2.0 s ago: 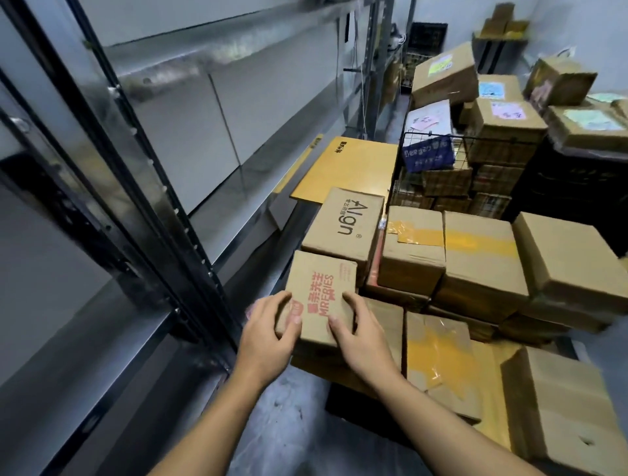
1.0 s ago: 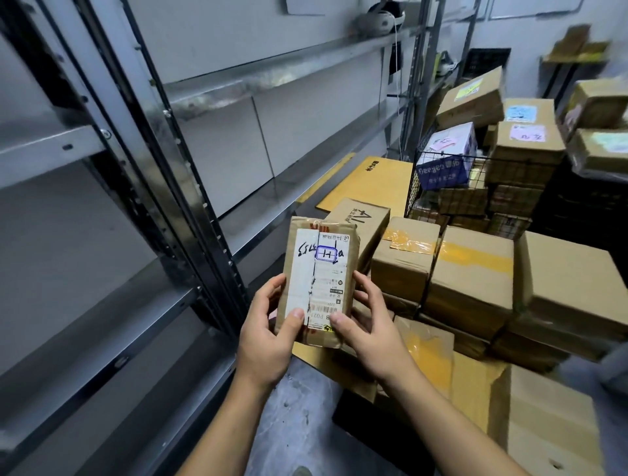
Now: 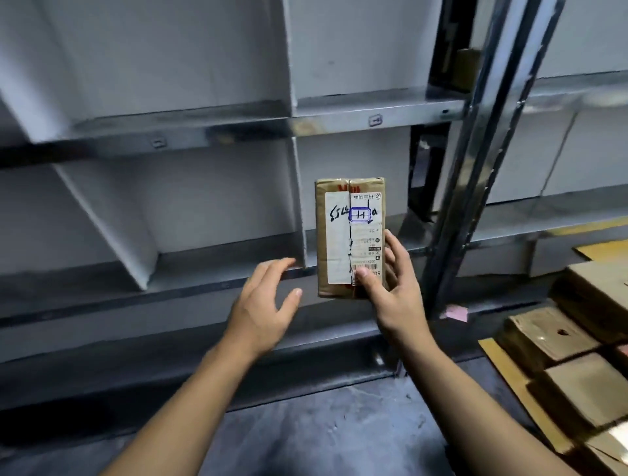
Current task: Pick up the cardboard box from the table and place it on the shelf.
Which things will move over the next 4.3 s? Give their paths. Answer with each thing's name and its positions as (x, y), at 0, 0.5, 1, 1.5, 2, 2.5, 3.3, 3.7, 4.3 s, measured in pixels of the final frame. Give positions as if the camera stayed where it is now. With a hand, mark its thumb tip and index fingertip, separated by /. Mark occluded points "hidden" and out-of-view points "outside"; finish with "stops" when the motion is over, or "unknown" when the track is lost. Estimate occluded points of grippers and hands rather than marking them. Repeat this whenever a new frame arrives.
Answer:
cardboard box with red print: (350, 238) outside outside outside outside outside outside outside hidden
left hand: (298, 289)/(294, 259) outside outside outside outside outside outside outside outside
right hand: (358, 269)/(382, 232) outside outside outside outside outside outside outside outside

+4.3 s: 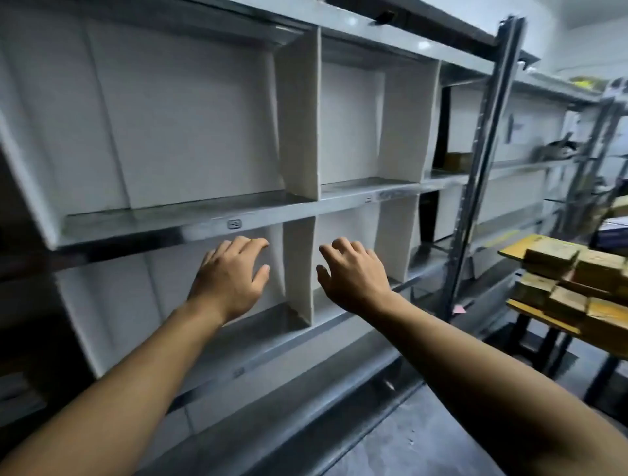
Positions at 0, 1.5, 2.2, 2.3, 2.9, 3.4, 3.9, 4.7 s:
left hand: (265, 267)/(263, 246) outside outside outside outside outside outside outside
right hand: (319, 266)/(325, 253) outside outside outside outside outside outside outside

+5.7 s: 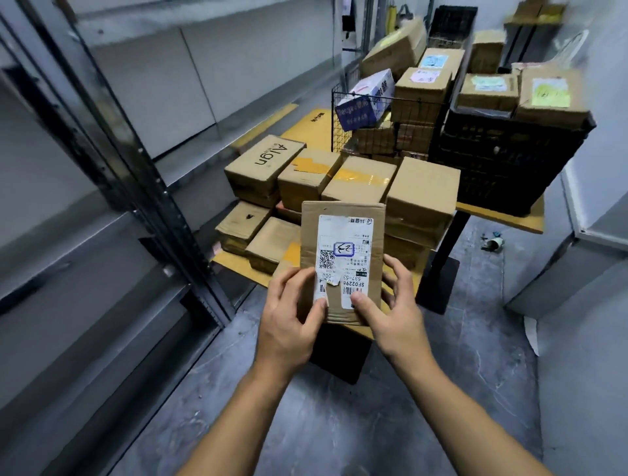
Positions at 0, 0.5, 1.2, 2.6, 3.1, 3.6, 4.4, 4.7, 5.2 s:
plain cardboard box with clear tape: (341, 261) (72, 277) outside hidden hidden outside outside outside outside
left hand: (322, 299)/(312, 267) (40, 346)/(24, 302) outside unknown
right hand: (350, 294)/(381, 253) (127, 304)/(153, 249) outside unknown

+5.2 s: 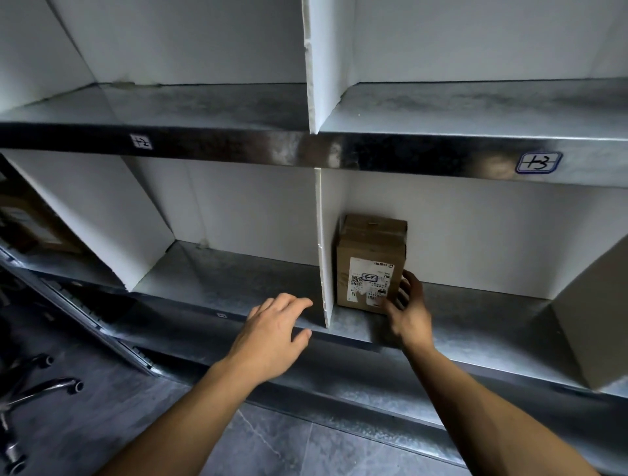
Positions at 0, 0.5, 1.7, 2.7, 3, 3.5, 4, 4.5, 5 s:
left hand: (311, 325)/(312, 294) (314, 355)/(324, 322) unknown
right hand: (379, 301)/(398, 273) (391, 355)/(410, 340) unknown

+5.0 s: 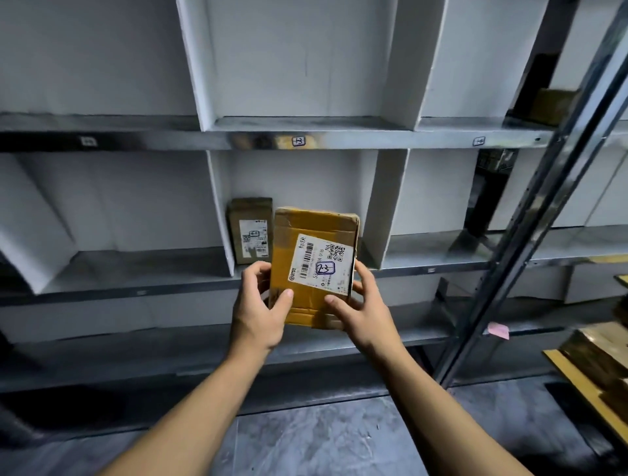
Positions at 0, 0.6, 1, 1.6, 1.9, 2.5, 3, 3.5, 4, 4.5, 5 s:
cardboard box with yellow tape: (314, 268) (335, 227) (329, 218) (319, 227) (318, 228) (313, 229) stops
left hand: (291, 289)/(272, 265) (299, 259)/(293, 233) (290, 249)/(289, 232) (291, 248)/(288, 234) (291, 249)/(287, 236) (302, 252)/(301, 238) (400, 280)/(404, 262) (597, 351)/(603, 334) outside outside outside
right hand: (327, 294)/(349, 256) (342, 244)/(359, 227) (338, 232)/(349, 218) (326, 244)/(336, 230) (326, 246)/(335, 233) (345, 256)/(351, 255) (450, 308)/(466, 307) outside outside outside outside

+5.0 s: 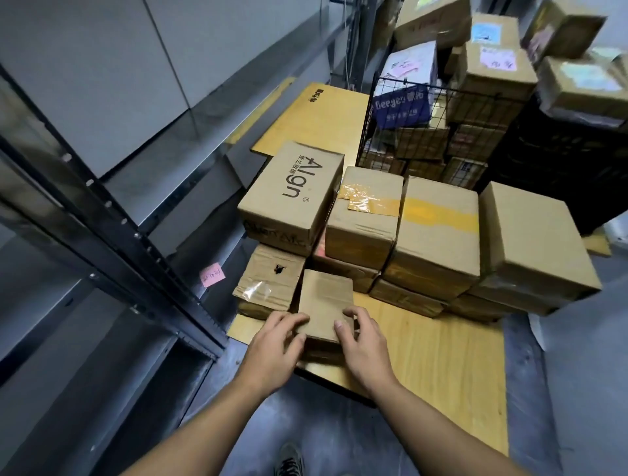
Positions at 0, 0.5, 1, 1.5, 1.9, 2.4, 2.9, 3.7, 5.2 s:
small creased cardboard box: (325, 309) (358, 278) (344, 275) (324, 292) (193, 384) hidden hidden outside outside
left hand: (303, 332)/(309, 316) (325, 308)/(310, 282) (347, 327)/(309, 282) (309, 354)/(268, 309) (189, 445)/(125, 419) unknown
right hand: (338, 322)/(342, 312) (383, 305)/(387, 280) (387, 309)/(366, 260) (374, 285)/(383, 246) (259, 383)/(244, 297) outside outside outside outside

